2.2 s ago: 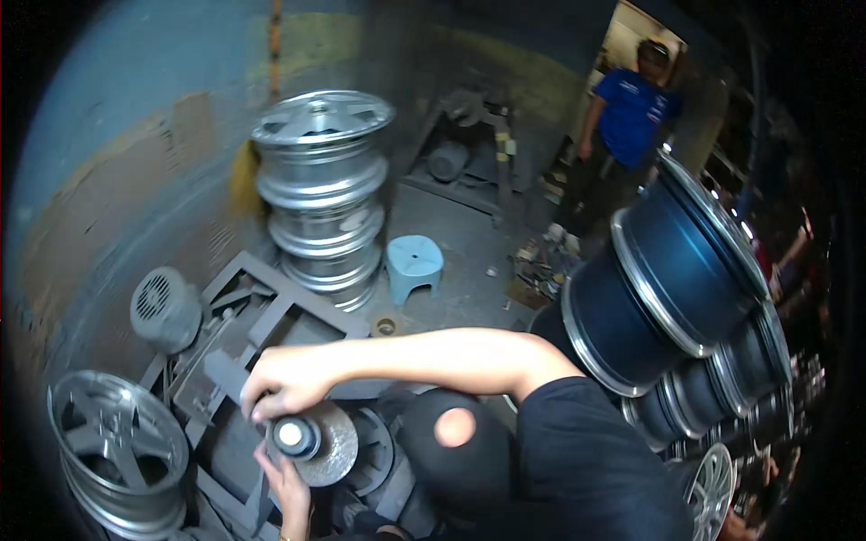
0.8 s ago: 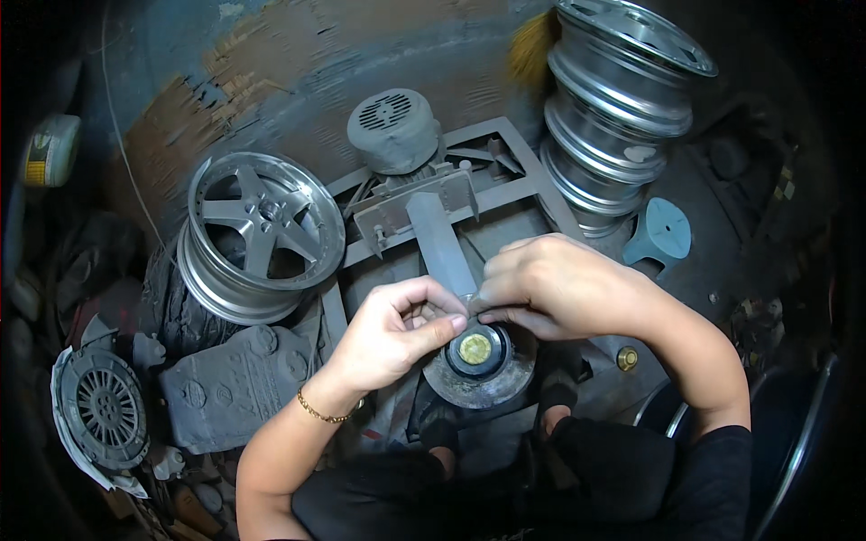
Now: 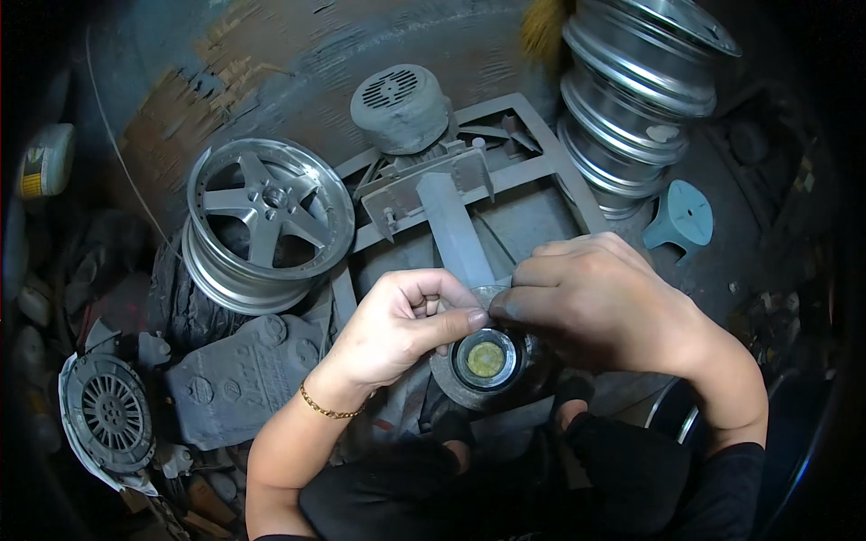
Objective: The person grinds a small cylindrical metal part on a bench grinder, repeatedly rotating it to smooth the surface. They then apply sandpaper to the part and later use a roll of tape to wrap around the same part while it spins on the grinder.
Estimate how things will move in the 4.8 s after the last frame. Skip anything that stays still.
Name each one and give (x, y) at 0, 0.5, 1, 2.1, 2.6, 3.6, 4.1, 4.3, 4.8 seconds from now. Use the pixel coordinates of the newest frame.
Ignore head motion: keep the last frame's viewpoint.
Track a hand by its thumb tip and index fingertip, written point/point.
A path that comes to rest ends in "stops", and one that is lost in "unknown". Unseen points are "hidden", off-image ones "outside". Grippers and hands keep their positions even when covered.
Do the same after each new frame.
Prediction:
small folded piece of gray sandpaper: (489, 299) (491, 313) (513, 329) (550, 318) (546, 319) (550, 315) (546, 316) (549, 318) (543, 322)
left hand: (482, 319)/(478, 315) (480, 326)/(474, 322) (504, 328)/(469, 323) (472, 320)/(468, 324) (476, 318)/(470, 322) (481, 313)/(479, 319) (472, 321)/(475, 321) stops
right hand: (544, 333)/(514, 308) (539, 338)/(524, 318) (556, 358)/(539, 315) (543, 360)/(574, 298) (547, 352)/(538, 325) (561, 352)/(532, 333) (552, 351)/(525, 331) (550, 349)/(527, 327) (542, 339)/(517, 317)

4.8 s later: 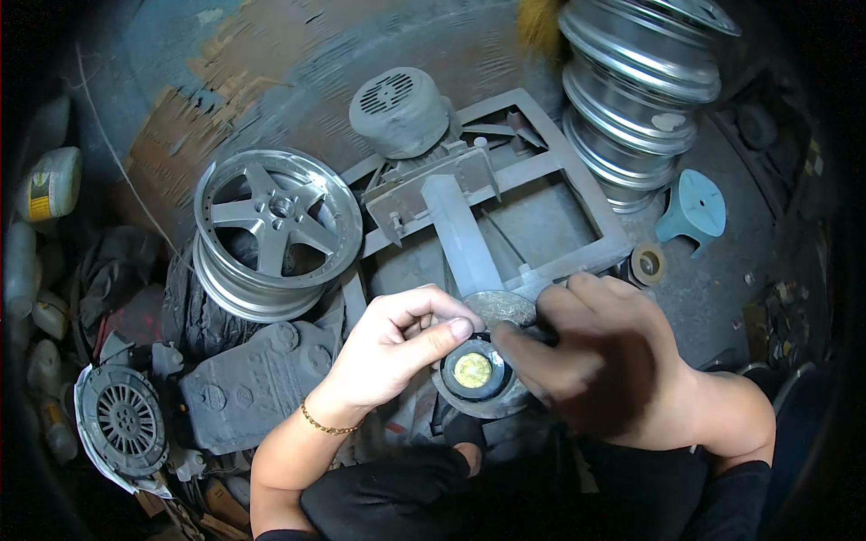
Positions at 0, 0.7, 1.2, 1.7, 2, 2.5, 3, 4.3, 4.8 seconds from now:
small folded piece of gray sandpaper: (539, 329) (529, 298) (555, 300) (528, 317) (535, 311) (537, 283) (537, 292) (520, 310) (516, 314)
left hand: (465, 325)/(474, 323) (461, 313)/(476, 314) (439, 284)/(440, 313) (462, 338)/(468, 333) (461, 333)/(471, 328) (426, 346)/(437, 347) (470, 400)/(471, 353) (451, 388)/(458, 354) (463, 391)/(465, 356)
right hand: (539, 347)/(511, 324) (533, 332)/(511, 308) (542, 349)/(534, 315) (525, 361)/(515, 326) (531, 352)/(524, 323) (554, 316)/(567, 295) (557, 330)/(560, 299) (533, 335)/(543, 317) (531, 341)/(544, 323)

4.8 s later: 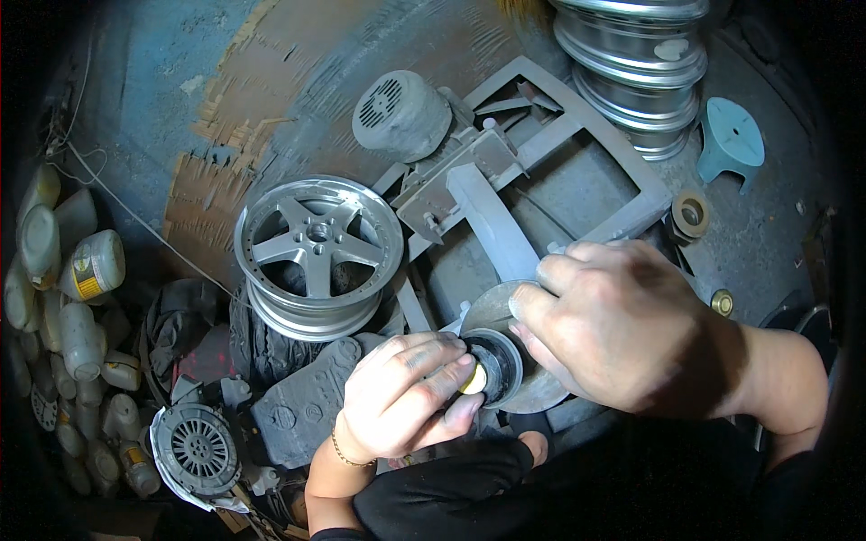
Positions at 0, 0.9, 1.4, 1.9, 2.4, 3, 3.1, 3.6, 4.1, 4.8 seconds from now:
black cylindrical metal part on a flanged spindle: (487, 368) (485, 369) (481, 371) (495, 346) (526, 283) (508, 324) (504, 325) (503, 332) (498, 339) (495, 337)
small folded piece of gray sandpaper: (516, 311) (515, 310) (523, 309) (581, 330) (568, 247) (530, 316) (526, 323) (525, 333) (522, 341) (523, 389)
left hand: (479, 394)/(470, 361) (472, 394)/(467, 362) (458, 387)/(455, 346) (443, 310)/(476, 283) (499, 259)/(516, 255) (475, 298)/(486, 297) (473, 302)/(484, 300) (470, 308)/(482, 305) stops
right hand: (535, 338)/(550, 315) (528, 339)/(545, 314) (555, 339)/(551, 313) (596, 356)/(593, 336) (568, 288)/(571, 260) (540, 337)/(534, 318) (541, 346)/(535, 330) (537, 347)/(532, 327) (535, 353)/(526, 334) (521, 396)/(524, 365)

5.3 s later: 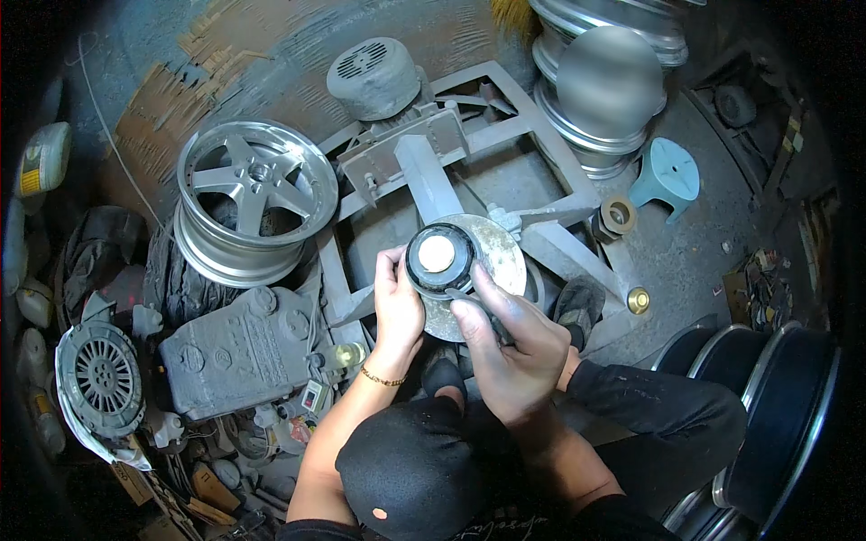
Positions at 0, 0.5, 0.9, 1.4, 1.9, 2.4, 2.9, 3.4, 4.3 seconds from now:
small folded piece of gray sandpaper: (474, 303) (475, 302) (476, 299) (474, 296) (477, 285) (478, 278) (487, 259) (480, 264) (480, 263)
right hand: (465, 310)/(476, 268) (466, 311)/(476, 274) (469, 306)/(475, 271) (470, 300)/(478, 264) (479, 291)/(480, 262) (479, 293)/(479, 259) (499, 266)/(489, 249) (492, 277)/(484, 256) (487, 272)/(483, 247)

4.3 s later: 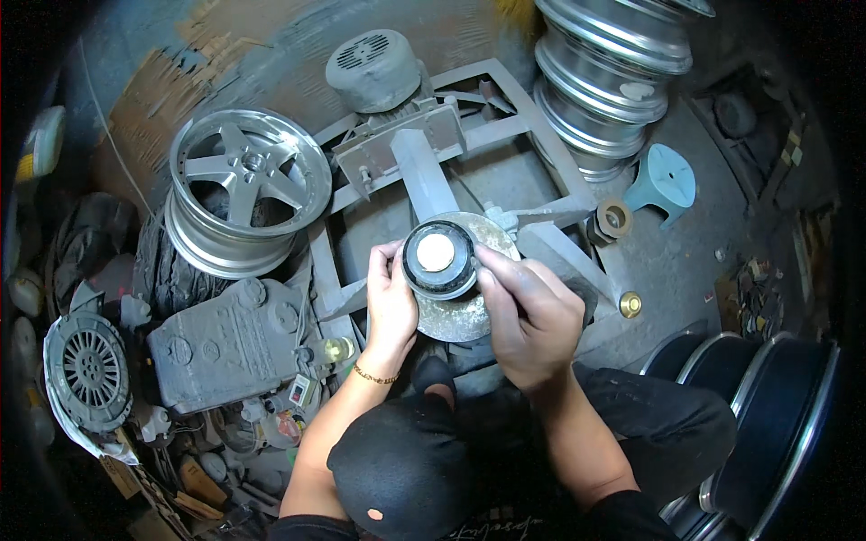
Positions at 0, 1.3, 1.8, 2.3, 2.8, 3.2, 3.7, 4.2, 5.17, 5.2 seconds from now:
small folded piece of gray sandpaper: (478, 262) (472, 274) (474, 274) (475, 264) (474, 261) (476, 270) (476, 273) (476, 280) (479, 268) (479, 270)
right hand: (485, 272)/(481, 246) (483, 277)/(480, 251) (482, 282)/(479, 256) (482, 275)/(480, 250) (484, 278)/(481, 253) (486, 277)/(483, 256) (480, 286)/(479, 259) (482, 291)/(481, 266) (481, 282)/(483, 255) (480, 285)/(481, 258)

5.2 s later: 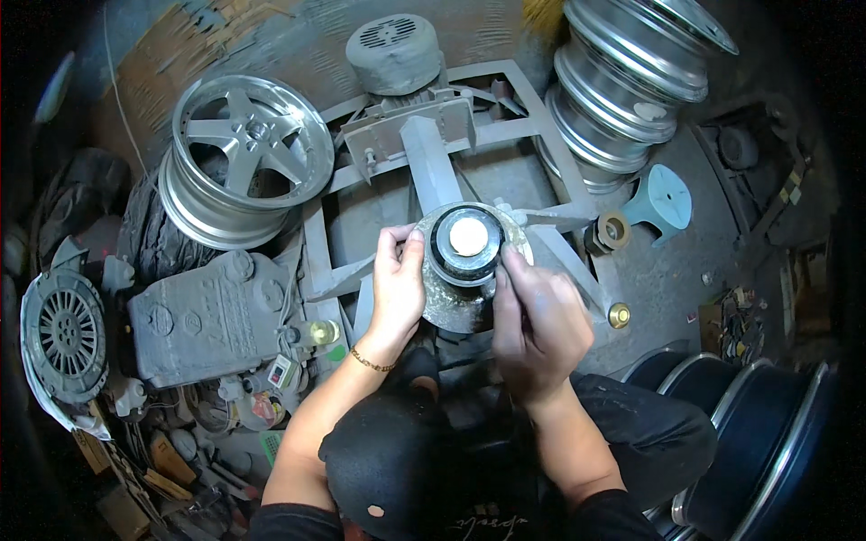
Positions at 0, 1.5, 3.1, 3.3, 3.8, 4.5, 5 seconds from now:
black cylindrical metal part on a flanged spindle: (465, 245) (478, 243) (454, 235) (460, 235) (471, 230) (481, 237) (488, 235)
small folded piece of gray sandpaper: (501, 261) (497, 272) (501, 249) (491, 265) (506, 256) (508, 230) (512, 235)
left hand: (418, 234)/(422, 233) (441, 203)/(446, 205) (416, 219)/(425, 222) (419, 219)/(426, 221) (412, 225)/(418, 228) (451, 204)/(446, 204) (443, 208)/(439, 211)
right hand: (498, 276)/(507, 250) (501, 274)/(508, 254) (502, 265)/(504, 229) (493, 281)/(499, 243) (503, 273)/(510, 244) (532, 261)/(523, 228) (530, 274)/(524, 233)

